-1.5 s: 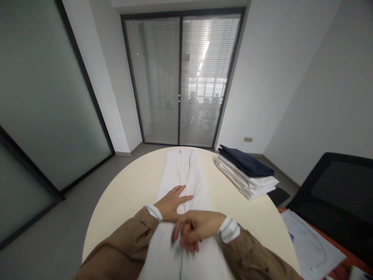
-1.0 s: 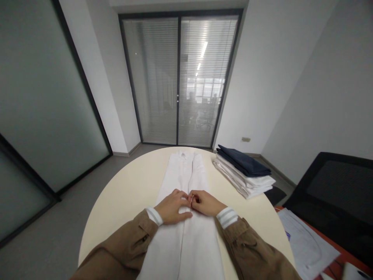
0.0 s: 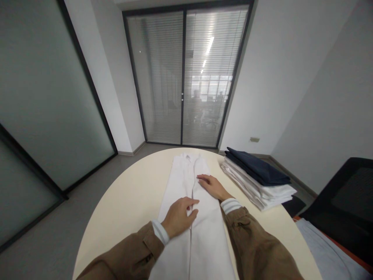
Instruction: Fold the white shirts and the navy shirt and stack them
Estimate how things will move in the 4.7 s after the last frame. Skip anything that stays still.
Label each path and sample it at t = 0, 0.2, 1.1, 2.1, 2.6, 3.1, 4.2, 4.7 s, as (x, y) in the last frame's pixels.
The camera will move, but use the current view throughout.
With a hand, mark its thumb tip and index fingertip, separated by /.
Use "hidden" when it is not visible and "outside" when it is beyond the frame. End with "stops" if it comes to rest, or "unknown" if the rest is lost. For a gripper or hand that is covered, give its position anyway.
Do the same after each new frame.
white shirt: (192, 210) (192, 207) (193, 200) (192, 200) (192, 202) (192, 201) (189, 202) (190, 210)
left hand: (195, 209)/(199, 205) (197, 206)/(197, 211) (194, 209)/(197, 213) (195, 210)/(197, 210) (193, 208)/(196, 210) (194, 209)/(197, 210) (190, 206)/(192, 204) (198, 238)/(202, 218)
right hand: (200, 181)/(197, 178) (204, 175)/(202, 171) (209, 157)/(208, 157) (208, 159)/(206, 157) (207, 161)/(208, 158) (208, 158)/(207, 155) unknown

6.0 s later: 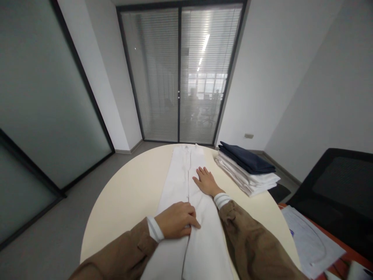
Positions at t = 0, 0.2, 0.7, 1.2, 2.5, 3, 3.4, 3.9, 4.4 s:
left hand: (191, 231)/(200, 230) (192, 235)/(206, 235) outside (205, 268)/(211, 251) (171, 175)/(172, 170) (171, 172)/(173, 168) (170, 173)/(169, 170) (174, 168)/(174, 164) (173, 166)/(170, 164)
right hand: (194, 178)/(197, 170) (195, 181)/(195, 174) (195, 186)/(195, 176) (192, 194)/(189, 181) (193, 188)/(193, 192) (201, 173)/(202, 166) (201, 173)/(202, 174) (201, 166)/(204, 167) (203, 167)/(199, 164)

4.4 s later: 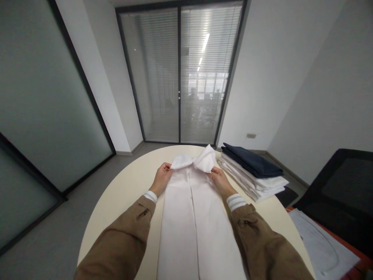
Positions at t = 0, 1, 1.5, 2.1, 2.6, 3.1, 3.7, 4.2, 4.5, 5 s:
white shirt: (192, 207) (197, 224) (196, 219) (195, 225) (195, 224) (194, 225) (195, 207) (194, 212) (194, 213) (195, 198)
left hand: (175, 171)/(171, 169) (170, 186)/(171, 190) (179, 190)/(180, 183) (165, 185)/(168, 198) (170, 190)/(163, 196) (173, 193)/(165, 202) (175, 190)/(175, 198) (175, 195)/(168, 205) (176, 199)/(173, 198) (178, 199)/(174, 179)
right hand: (206, 171)/(202, 168) (216, 185)/(208, 184) (209, 195)/(205, 182) (220, 188)/(218, 195) (213, 185)/(218, 188) (211, 203)/(205, 198) (210, 190)/(206, 184) (215, 205)/(206, 191) (223, 217)/(208, 195) (213, 188)/(214, 177)

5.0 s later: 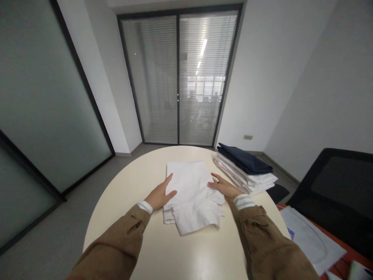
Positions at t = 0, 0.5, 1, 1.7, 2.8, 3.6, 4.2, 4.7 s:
white shirt: (191, 192) (190, 183) (190, 186) (189, 189) (189, 200) (191, 217) (190, 215) (191, 212)
left hand: (175, 192)/(172, 175) (176, 188)/(175, 177) (172, 190)/(172, 185) (172, 195)/(174, 189) (172, 201)/(169, 181) (173, 174)/(169, 170) (173, 182)/(174, 169) (172, 176)/(170, 165)
right hand: (208, 183)/(209, 174) (207, 179)/(213, 171) (209, 189)/(204, 180) (209, 197)/(209, 193) (209, 197)/(215, 200) (205, 174)/(205, 178) unknown

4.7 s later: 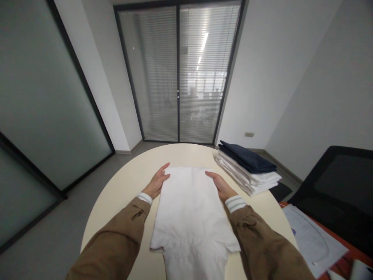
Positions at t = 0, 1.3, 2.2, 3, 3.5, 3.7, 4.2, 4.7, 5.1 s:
white shirt: (192, 213) (191, 215) (192, 206) (191, 184) (191, 177) stops
left hand: (172, 176)/(169, 164) (172, 181)/(173, 174) (172, 192)/(180, 185) (180, 191)/(182, 184) (183, 197)/(182, 182) (173, 193)/(178, 182) (169, 183)/(172, 180) (171, 181)/(170, 185) (174, 189)/(171, 186)
right hand: (205, 174)/(200, 174) (204, 179)/(206, 169) (214, 194)/(210, 190) (211, 179)/(210, 175) (208, 183)/(207, 177) (206, 184)/(206, 178) (206, 192)/(204, 178) (207, 194)/(203, 184) (207, 197)/(204, 185)

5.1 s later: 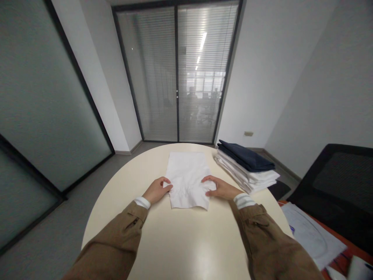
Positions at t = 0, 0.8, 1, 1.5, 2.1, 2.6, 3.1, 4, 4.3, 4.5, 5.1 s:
white shirt: (188, 177) (189, 172) (188, 172) (189, 172) (189, 173) (188, 173) (187, 173) (187, 174) (186, 175) (187, 178) (190, 198)
left hand: (173, 187)/(170, 184) (173, 176)/(171, 174) (174, 178)/(172, 176) (172, 176)/(172, 172) (174, 185)/(173, 183) (176, 192)/(179, 189) (175, 193)/(181, 189) (179, 199)/(179, 199) (180, 199)/(186, 196) (186, 201)/(182, 202) (188, 225)/(188, 218)
right hand: (207, 195)/(204, 183) (207, 178)/(208, 174) (208, 179)/(210, 174) (209, 175)/(211, 170) (207, 192)/(210, 188) (208, 194)/(209, 184) (193, 197)/(189, 185) (197, 197)/(191, 193) (195, 199)/(192, 197) (195, 200)/(192, 202) (194, 193)/(190, 180)

